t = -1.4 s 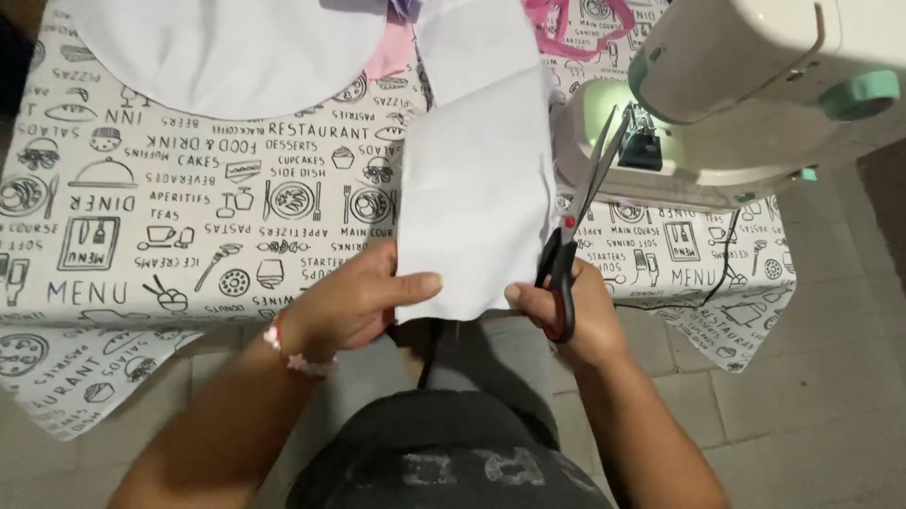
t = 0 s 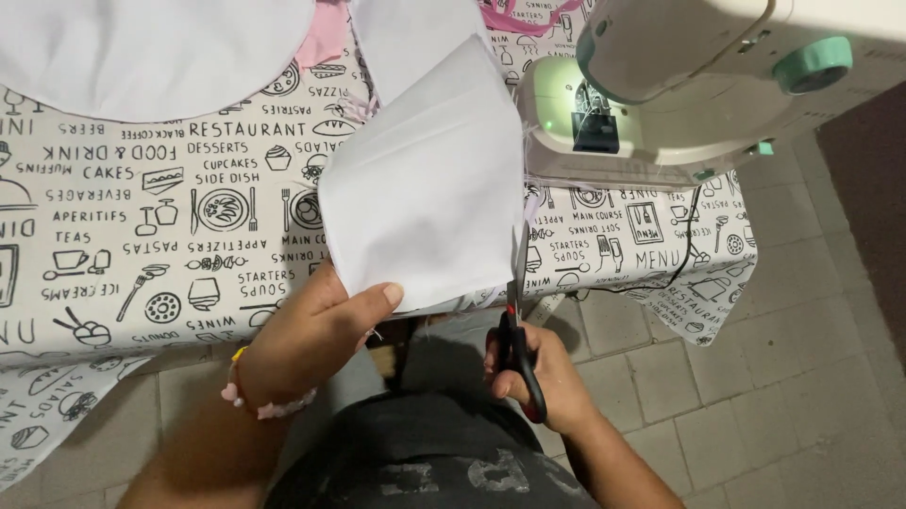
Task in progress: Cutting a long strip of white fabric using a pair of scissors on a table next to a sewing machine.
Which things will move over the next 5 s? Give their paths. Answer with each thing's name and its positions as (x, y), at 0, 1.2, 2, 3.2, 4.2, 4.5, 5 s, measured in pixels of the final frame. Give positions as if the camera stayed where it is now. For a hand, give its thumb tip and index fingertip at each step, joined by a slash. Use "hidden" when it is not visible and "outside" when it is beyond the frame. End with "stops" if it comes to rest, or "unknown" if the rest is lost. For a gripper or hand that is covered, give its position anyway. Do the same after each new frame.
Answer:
black and red scissors: (512, 310) (523, 306) (526, 329) (530, 322) (527, 305) (525, 307) (531, 300)
long white and lilac fabric strip: (428, 170) (452, 171) (456, 186) (448, 194) stops
left hand: (397, 284)/(422, 234) (398, 320)/(378, 351) (431, 260)/(460, 217) (413, 302)/(439, 264) (430, 308)/(437, 305) (439, 310)/(446, 306) (426, 334)/(429, 329)
right hand: (493, 388)/(493, 367) (488, 380)/(493, 367) (501, 391)/(512, 385) (489, 385)/(494, 346) (498, 365)/(514, 358) (481, 371)/(512, 373) (496, 360)/(506, 355)

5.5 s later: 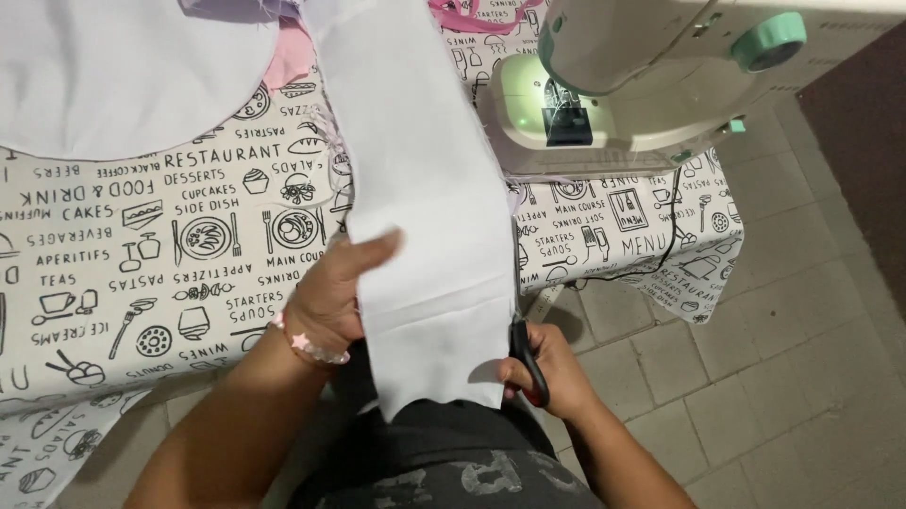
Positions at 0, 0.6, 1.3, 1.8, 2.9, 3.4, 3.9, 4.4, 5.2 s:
black and red scissors: (517, 305) (511, 330) (511, 323) (516, 302) (519, 318) (522, 318) (518, 313) stops
long white and lilac fabric strip: (428, 198) (411, 203) (415, 204) (420, 203) (411, 209) (412, 206) (413, 207) stops
left hand: (404, 243)/(413, 210) (397, 328)/(427, 294) (403, 335)/(433, 283) (421, 329)/(430, 319) (392, 324)/(415, 302) (392, 311)/(422, 294) (395, 316)/(428, 293) (397, 325)/(431, 301) (398, 319)/(428, 301)
right hand: (488, 370)/(514, 373) (499, 398)/(470, 347) (480, 384)/(506, 382) (483, 360)/(470, 337) (495, 402)/(483, 353) (504, 401)/(472, 338) (481, 385)/(481, 355) (506, 380)/(473, 328) (484, 377)/(483, 340)

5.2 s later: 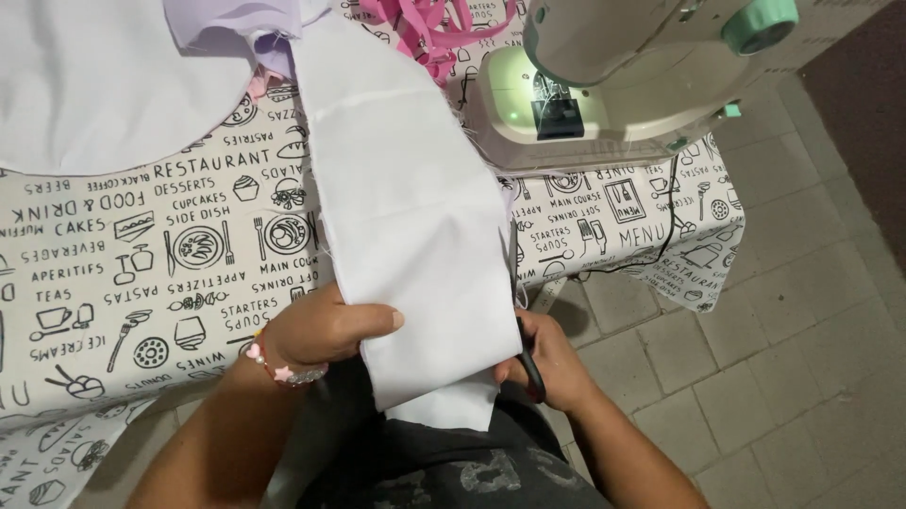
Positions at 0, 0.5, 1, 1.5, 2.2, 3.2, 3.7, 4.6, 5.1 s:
long white and lilac fabric strip: (412, 205) (415, 207) (417, 209) (408, 187) (404, 201) (407, 206) (411, 206) (403, 195) (410, 209)
left hand: (395, 320)/(425, 300) (398, 326)/(427, 308) (414, 338)/(445, 307) (405, 297)/(443, 261) (404, 317)/(427, 287) (419, 335)/(434, 321) (417, 334)/(432, 317) (391, 298)/(436, 245) (401, 318)/(428, 293)
right hand: (484, 374)/(483, 337) (482, 370)/(496, 356) (484, 360)/(496, 354) (511, 388)/(508, 372) (499, 392)/(497, 357) (490, 360)/(498, 345) (497, 367)/(489, 343) (497, 381)/(509, 364) (504, 383)/(500, 348)

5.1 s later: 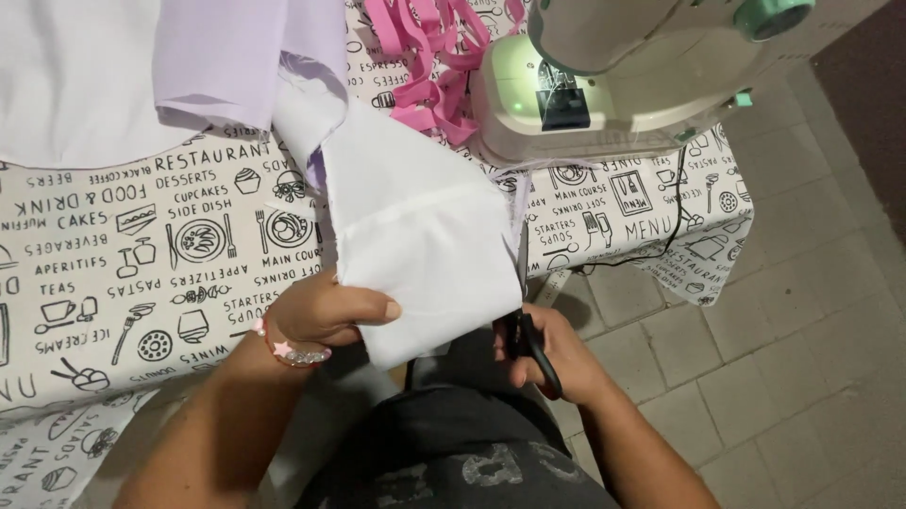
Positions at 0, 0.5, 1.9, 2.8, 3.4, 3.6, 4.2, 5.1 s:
black and red scissors: (521, 301) (517, 298) (523, 279) (545, 258) (541, 277) (545, 245) (519, 272) (493, 325)
long white and lilac fabric strip: (411, 201) (411, 201) (417, 214) (379, 206) (360, 167) (340, 128) (360, 187) (362, 196)
left hand: (401, 311)/(428, 285) (408, 318)/(431, 300) (416, 322)/(437, 306) (374, 104)/(292, 38) outside outside (287, 321)/(394, 309) (364, 341)/(387, 316)
right hand: (505, 377)/(502, 342) (497, 368)/(504, 351) (492, 337)/(506, 342) (474, 326)/(460, 293) (483, 339)/(479, 321) (477, 309)/(505, 298) (455, 349)/(433, 291) (493, 410)/(487, 375)

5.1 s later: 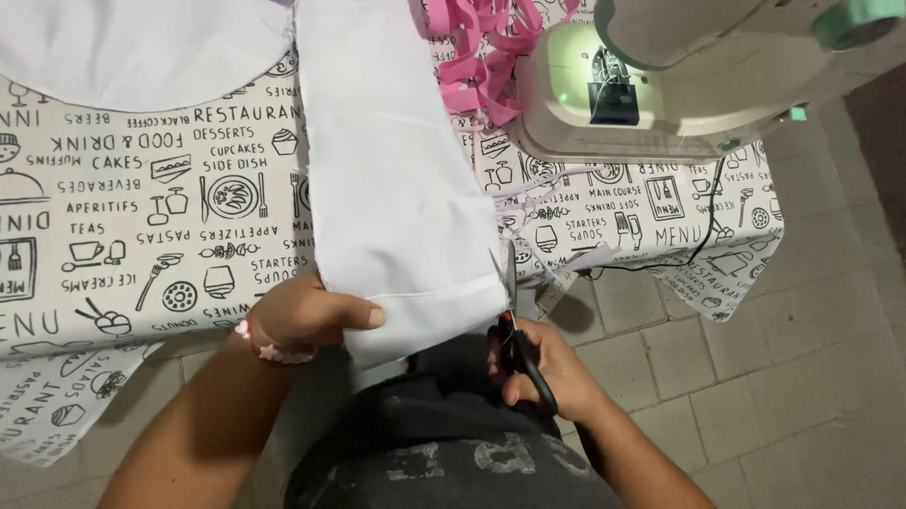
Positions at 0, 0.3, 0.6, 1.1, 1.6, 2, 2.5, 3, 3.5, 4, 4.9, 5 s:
black and red scissors: (510, 314) (511, 318) (520, 316) (512, 308) (539, 311) (519, 304) (515, 300) (518, 298) (523, 289) stops
long white and lilac fabric strip: (394, 170) (395, 168) (400, 173) (407, 186) (425, 189) (420, 166) (419, 162) (419, 160) (423, 163) (426, 167) stops
left hand: (380, 315)/(404, 294) (383, 320)/(410, 298) (388, 331)/(416, 305) (398, 361)/(423, 330) (410, 321)/(453, 294) (424, 297)/(443, 272) (423, 260)/(434, 242) (416, 290)/(426, 276) (439, 299)/(451, 278) (438, 308)/(450, 289) (430, 331)/(452, 306) (425, 331)/(454, 304)
right hand: (504, 397)/(497, 364) (485, 384)/(503, 370) (519, 389)/(504, 372) (491, 371)/(508, 367) (530, 382)/(523, 363) (506, 394)/(503, 344) (500, 381)/(494, 338) (488, 370)/(501, 348) (490, 354)/(505, 338) (496, 358)/(499, 329) (486, 349)/(497, 342) (483, 351)/(498, 345)

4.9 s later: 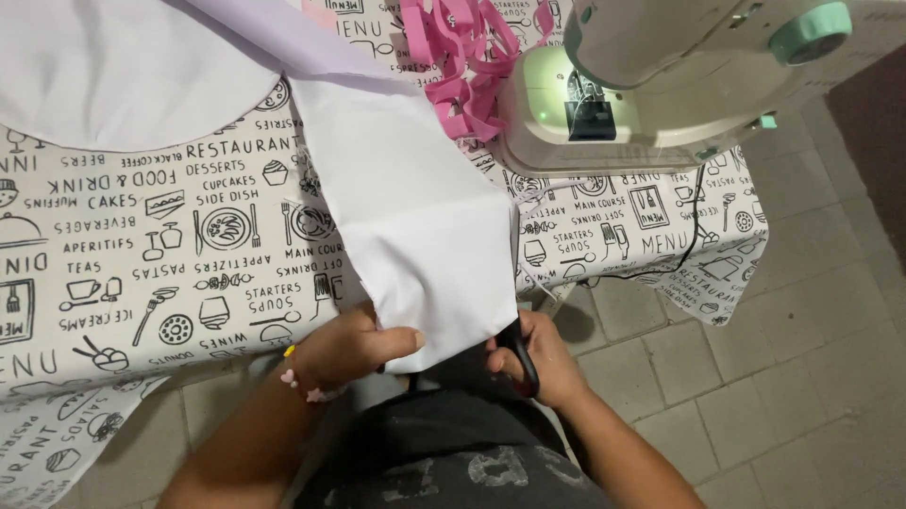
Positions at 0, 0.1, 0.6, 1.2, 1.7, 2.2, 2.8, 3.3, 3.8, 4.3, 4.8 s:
long white and lilac fabric strip: (408, 191) (407, 190) (393, 184) (394, 189) (395, 189) (395, 192) (404, 197) (409, 198) (415, 207) (418, 209) (410, 207)
left hand: (422, 346)/(444, 319) (417, 346)/(446, 317) (390, 297)/(418, 259) (400, 303)/(423, 271) (401, 302)/(424, 271) (403, 305)/(426, 279) (430, 314)/(439, 305) (443, 329)/(441, 321) (450, 339)/(450, 315) (444, 341)/(438, 305) (369, 269)/(450, 231)
right hand: (480, 360)/(492, 352) (477, 363)/(492, 356) (488, 386)/(496, 357) (490, 382)/(500, 346) (486, 387)/(497, 341) (478, 373)/(499, 358) (483, 365)/(495, 348) (485, 366)/(489, 345) (491, 366)/(489, 350) (497, 371)/(496, 343) (483, 364)/(505, 361)

